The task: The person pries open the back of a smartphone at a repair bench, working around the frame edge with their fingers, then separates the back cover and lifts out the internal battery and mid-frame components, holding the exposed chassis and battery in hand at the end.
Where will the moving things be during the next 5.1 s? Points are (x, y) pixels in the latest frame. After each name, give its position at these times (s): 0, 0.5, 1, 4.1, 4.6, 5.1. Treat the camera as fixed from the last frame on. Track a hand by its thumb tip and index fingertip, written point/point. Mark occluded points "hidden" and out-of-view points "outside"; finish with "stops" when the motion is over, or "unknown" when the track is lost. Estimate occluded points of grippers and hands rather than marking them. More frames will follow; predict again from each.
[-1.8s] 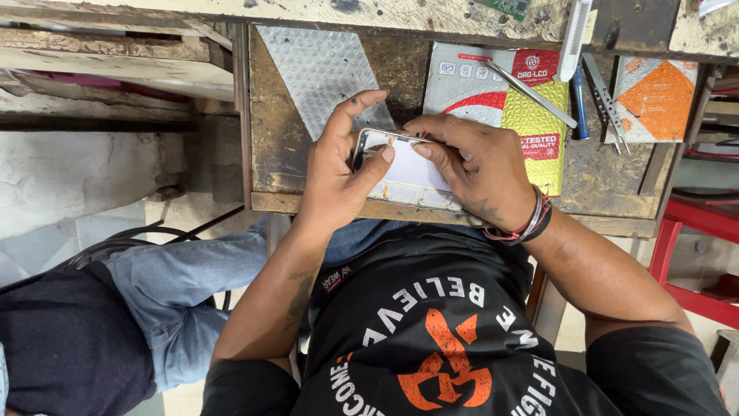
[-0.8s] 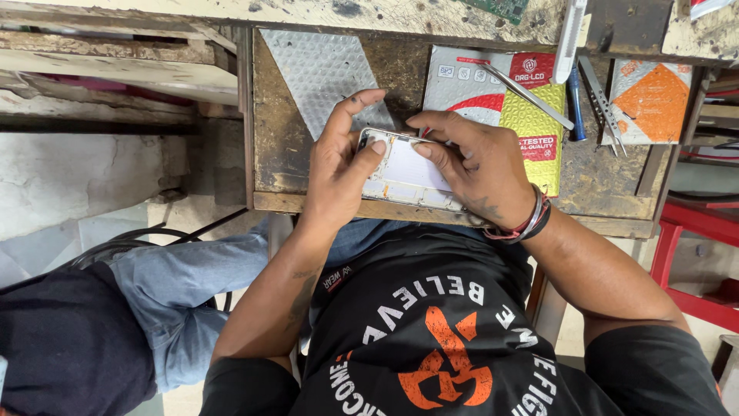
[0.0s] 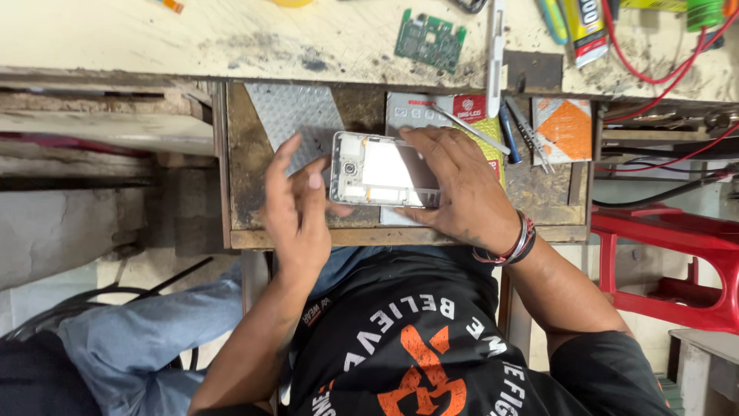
silver phone mid-frame housing: (389, 171) (395, 171) (423, 196) (386, 120) (396, 201) (414, 247)
bubble wrap sheet: (294, 121) (315, 140) (307, 145) stops
left hand: (315, 177)/(300, 143) (330, 200)/(325, 142) (383, 240)/(363, 154) (350, 136)/(330, 62) (349, 246)/(332, 161) (370, 294)/(352, 209)
right hand: (401, 213)/(406, 129) (407, 218)/(409, 129) (433, 235)/(447, 156) unknown

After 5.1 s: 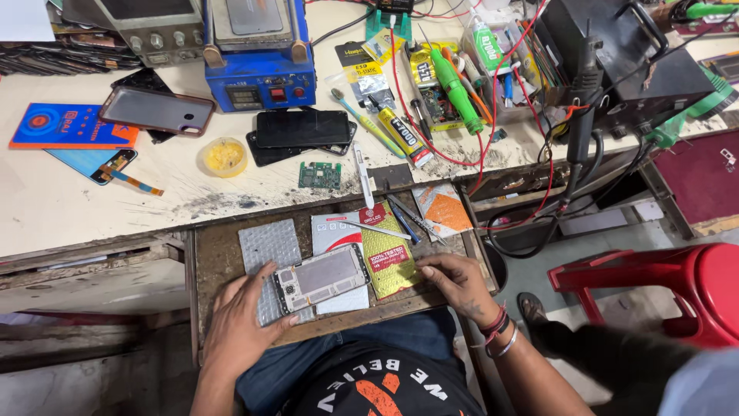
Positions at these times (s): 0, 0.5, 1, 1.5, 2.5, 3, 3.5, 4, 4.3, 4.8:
silver phone mid-frame housing: (321, 278) (318, 276) (310, 282) (310, 270) (326, 260) (312, 257) (288, 253) (275, 259) (268, 260) (267, 261)
small black speaker module: hidden hidden hidden hidden hidden hidden (298, 247) (270, 249) (260, 248) (258, 248)
left hand: (296, 321)/(270, 259) (290, 319)/(266, 263) (285, 321)/(267, 262) (296, 292)/(269, 239) (302, 302)/(280, 248) (291, 298)/(268, 243) (274, 291)/(251, 237) (269, 290)/(244, 238) stops
right hand: (425, 270)/(420, 264) (419, 266)/(415, 260) (417, 270)/(413, 263) (432, 252)/(427, 246) (543, 326)/(548, 318) (402, 276)/(403, 267) (305, 249)/(298, 235) (275, 252)/(272, 239) (265, 252)/(261, 242) (265, 253)/(261, 242)

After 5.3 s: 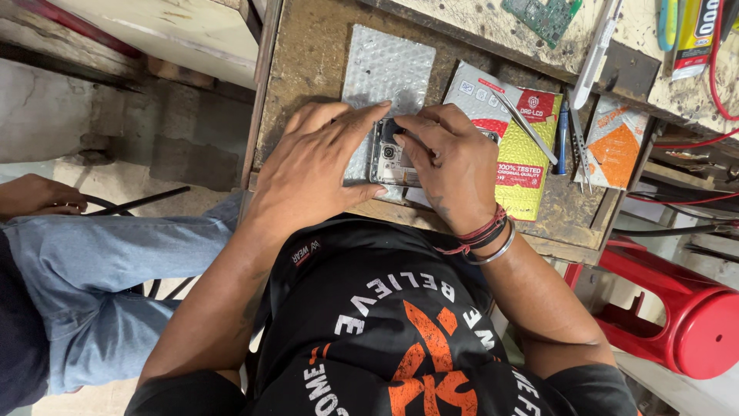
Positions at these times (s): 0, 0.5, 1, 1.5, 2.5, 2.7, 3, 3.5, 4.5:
silver phone mid-frame housing: (402, 159) (397, 161) (398, 158) (395, 160) (394, 160) (394, 159) (396, 159) (396, 161) (387, 166)
small black speaker module: (393, 127) (391, 131) (387, 130) (384, 130) (382, 130) (382, 128) (383, 129) (381, 130) (378, 134)
left hand: (379, 195)/(384, 99) (380, 196)/(382, 99) (379, 196)/(381, 98) (377, 197)/(378, 100) (376, 196)/(379, 99) (376, 194)/(378, 97) (376, 194)/(380, 100) (376, 196)/(374, 101) (367, 201)/(367, 105)
right hand: (400, 140)/(400, 118) (395, 151)/(396, 121) (410, 158)/(395, 120) (410, 164)/(390, 124) (407, 167)/(388, 131) (406, 166)/(390, 132) (405, 163)/(389, 127) (405, 143)/(388, 110) (399, 164)/(380, 136)

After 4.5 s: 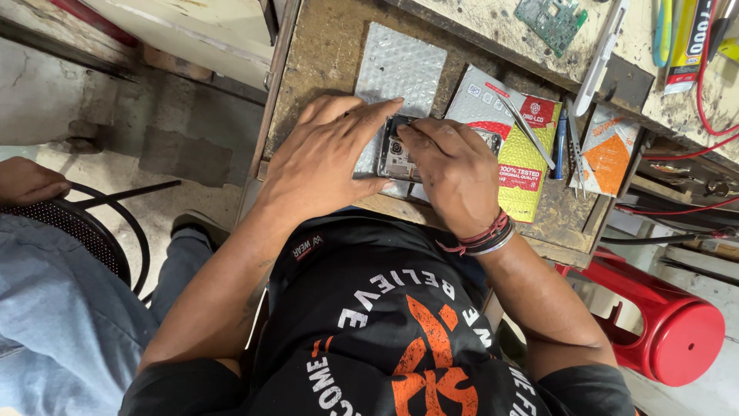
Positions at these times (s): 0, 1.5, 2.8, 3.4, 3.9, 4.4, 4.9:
silver phone mid-frame housing: (409, 155) (445, 181) (429, 185) stops
small black speaker module: (398, 126) hidden (389, 160) stops
left hand: (386, 188)/(396, 96) (382, 209)/(400, 152) (380, 207)/(391, 132) stops
right hand: (420, 154)/(404, 126) outside outside outside/(716, 327) (733, 347)/(696, 321) outside outside/(738, 340)

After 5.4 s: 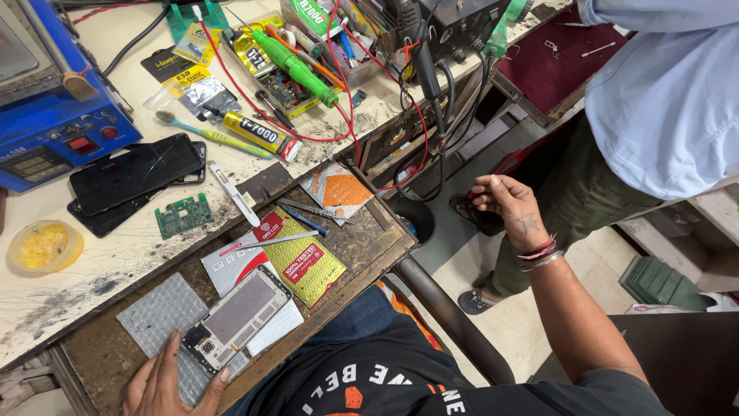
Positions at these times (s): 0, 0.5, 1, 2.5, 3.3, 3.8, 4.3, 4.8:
silver phone mid-frame housing: (238, 320) (237, 319) (237, 319) (236, 323) (253, 306) stops
Samsung phone chassis with battery and blue circuit board: hidden hidden hidden (565, 139) (307, 314) (289, 334) (279, 326) (273, 327)
left hand: (227, 368)/(176, 326) (226, 370)/(174, 332) (224, 371)/(173, 330) (224, 379)/(172, 339) (293, 373)/(277, 329) (289, 350)/(298, 328) (267, 341)/(291, 312) (255, 338)/(291, 308)
right hand: (491, 172)/(475, 176) (498, 166)/(481, 170) (510, 154)/(495, 154) (570, 166)/(574, 152) (323, 303)/(311, 294) (305, 320)/(294, 287) (300, 329)/(293, 305) (306, 366)/(288, 355)

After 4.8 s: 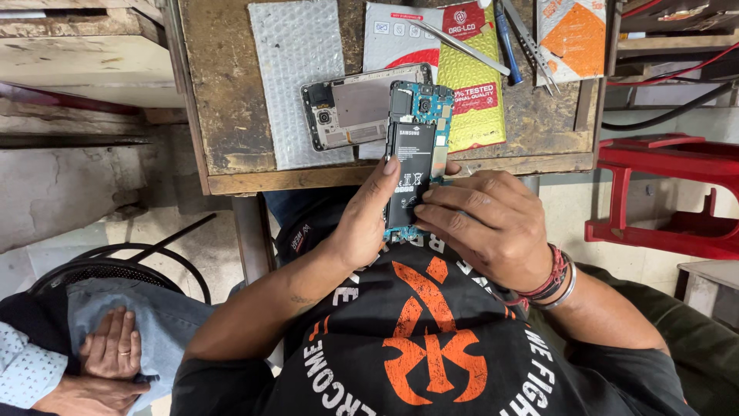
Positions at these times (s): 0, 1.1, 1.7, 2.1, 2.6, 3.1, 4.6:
Samsung phone chassis with battery and blue circuit board: (416, 162) (417, 161) (427, 184) (417, 185) (369, 177) (365, 178) (345, 138)
left hand: (388, 158)/(439, 153) (384, 163)/(435, 160) (397, 176)/(442, 176) (398, 184)/(438, 173) (375, 192)/(387, 151) (354, 178)/(381, 158) (338, 130)/(359, 117)
right hand: (425, 227)/(422, 207) (435, 241)/(419, 216) (454, 198)/(452, 195) (520, 137)/(529, 135) (528, 86)/(537, 73) (565, 46)/(574, 36) unknown

